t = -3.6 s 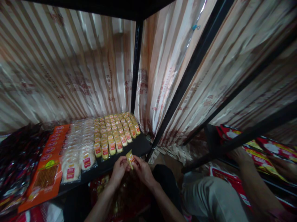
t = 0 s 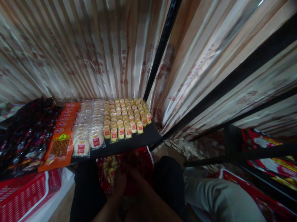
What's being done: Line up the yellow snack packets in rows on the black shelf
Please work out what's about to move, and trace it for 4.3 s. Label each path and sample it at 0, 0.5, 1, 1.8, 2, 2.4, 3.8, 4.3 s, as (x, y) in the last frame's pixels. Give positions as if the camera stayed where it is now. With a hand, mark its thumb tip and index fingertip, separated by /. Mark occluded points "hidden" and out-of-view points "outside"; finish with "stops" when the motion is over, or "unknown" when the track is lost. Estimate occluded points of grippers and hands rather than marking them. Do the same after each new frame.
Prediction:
yellow snack packet: hidden hidden (130, 155) (108, 142) (107, 140) (108, 138) stops
left hand: (124, 171)/(126, 166) (124, 168)/(125, 158) (128, 164)/(126, 158) (110, 146)/(105, 140) (109, 143)/(103, 138) (110, 139)/(104, 136) (109, 134)/(104, 130) (110, 133)/(105, 127)

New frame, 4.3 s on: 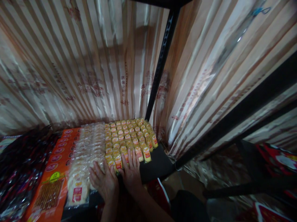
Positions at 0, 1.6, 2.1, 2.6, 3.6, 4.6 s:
yellow snack packet: hidden hidden hidden hidden (146, 179) (140, 159)

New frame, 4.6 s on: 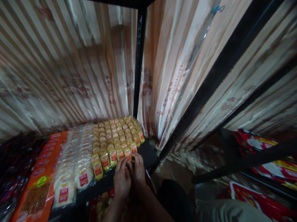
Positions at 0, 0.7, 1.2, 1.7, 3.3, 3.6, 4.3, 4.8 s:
yellow snack packet: hidden hidden hidden hidden hidden hidden (118, 196) (134, 189)
left hand: (125, 168)/(127, 159) (127, 170)/(129, 160) (128, 170)/(130, 160) (127, 190)/(133, 187) (113, 219)/(117, 217) (113, 211)/(114, 208) (121, 202)/(119, 198) (135, 204)/(131, 195)
right hand: (131, 161)/(131, 155) (131, 159)/(134, 148) (132, 162)/(132, 150) (137, 174)/(134, 169) (117, 202)/(116, 201) (122, 208)/(116, 203) (124, 200)/(124, 193) (132, 189)/(136, 178)

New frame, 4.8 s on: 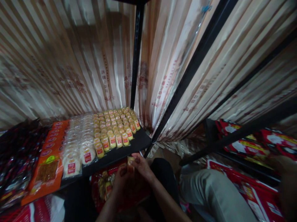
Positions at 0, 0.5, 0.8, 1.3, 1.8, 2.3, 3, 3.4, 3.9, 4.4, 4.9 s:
yellow snack packet: (131, 163) (136, 153) (139, 146) (140, 137) (137, 131) (136, 131) (135, 131) (134, 129) stops
left hand: (132, 172)/(128, 168) (136, 161)/(133, 159) (138, 153)/(137, 152) (140, 143)/(139, 141) (138, 140)/(137, 137) (136, 140)/(135, 136) (135, 143)/(136, 138) (128, 145)/(128, 140) (127, 144)/(127, 138) (127, 144)/(128, 138) (127, 147)/(128, 140)
right hand: (129, 162)/(132, 156) (136, 155)/(137, 152) (139, 153)/(139, 146) (140, 142)/(141, 136) (137, 135)/(138, 129) (136, 134)/(136, 129) (137, 134)/(138, 129) (133, 136)/(136, 130) stops

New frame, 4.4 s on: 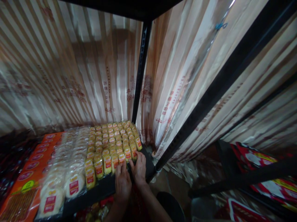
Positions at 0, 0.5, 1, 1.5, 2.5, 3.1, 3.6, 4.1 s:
left hand: (125, 170)/(126, 161) (124, 174)/(126, 164) (113, 180)/(113, 166) (111, 167)/(111, 155) (116, 138)/(113, 133) (122, 136)/(119, 132) (128, 133)/(124, 129) (126, 134)/(124, 129)
right hand: (133, 159)/(135, 152) (132, 159)/(136, 151) (122, 161)/(133, 150) (116, 155)/(125, 146) (112, 157)/(124, 146) (115, 155)/(127, 144) (120, 151)/(132, 141) (123, 151)/(132, 142)

